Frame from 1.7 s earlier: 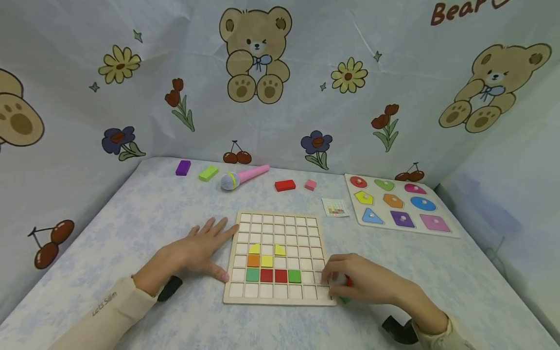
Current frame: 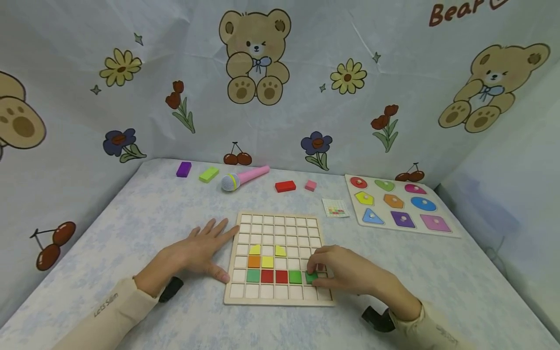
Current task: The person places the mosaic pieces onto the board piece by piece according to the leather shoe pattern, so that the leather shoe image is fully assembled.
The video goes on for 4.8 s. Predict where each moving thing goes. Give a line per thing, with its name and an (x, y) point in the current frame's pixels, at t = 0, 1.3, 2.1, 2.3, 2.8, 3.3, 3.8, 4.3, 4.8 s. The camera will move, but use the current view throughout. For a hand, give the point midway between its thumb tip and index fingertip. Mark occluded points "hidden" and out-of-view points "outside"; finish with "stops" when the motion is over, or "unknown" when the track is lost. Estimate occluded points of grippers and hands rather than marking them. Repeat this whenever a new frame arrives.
green square tile: (353, 258) (353, 258) (354, 260) (354, 259) (348, 255) (307, 256) (282, 264) stops
right hand: (314, 283) (331, 267) (356, 264) (357, 264) (351, 260) (311, 262) (286, 270) (289, 273) (316, 273)

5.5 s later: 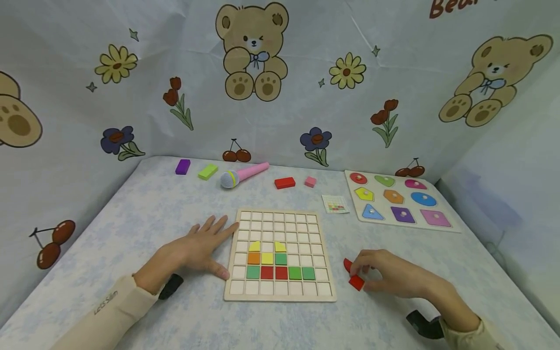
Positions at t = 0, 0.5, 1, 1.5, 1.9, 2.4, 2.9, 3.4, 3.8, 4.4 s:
red square tile: (357, 282) (348, 277) (312, 260) (297, 260) stops
red rounded tile: (347, 264) (347, 264) (347, 264) (347, 264) (347, 264) (347, 264) (347, 264) (346, 260) (347, 249) (315, 247)
right hand: (359, 286) (350, 282) (316, 266) (300, 266) (297, 267) (296, 265) (316, 259) (347, 265) (348, 261) (317, 250)

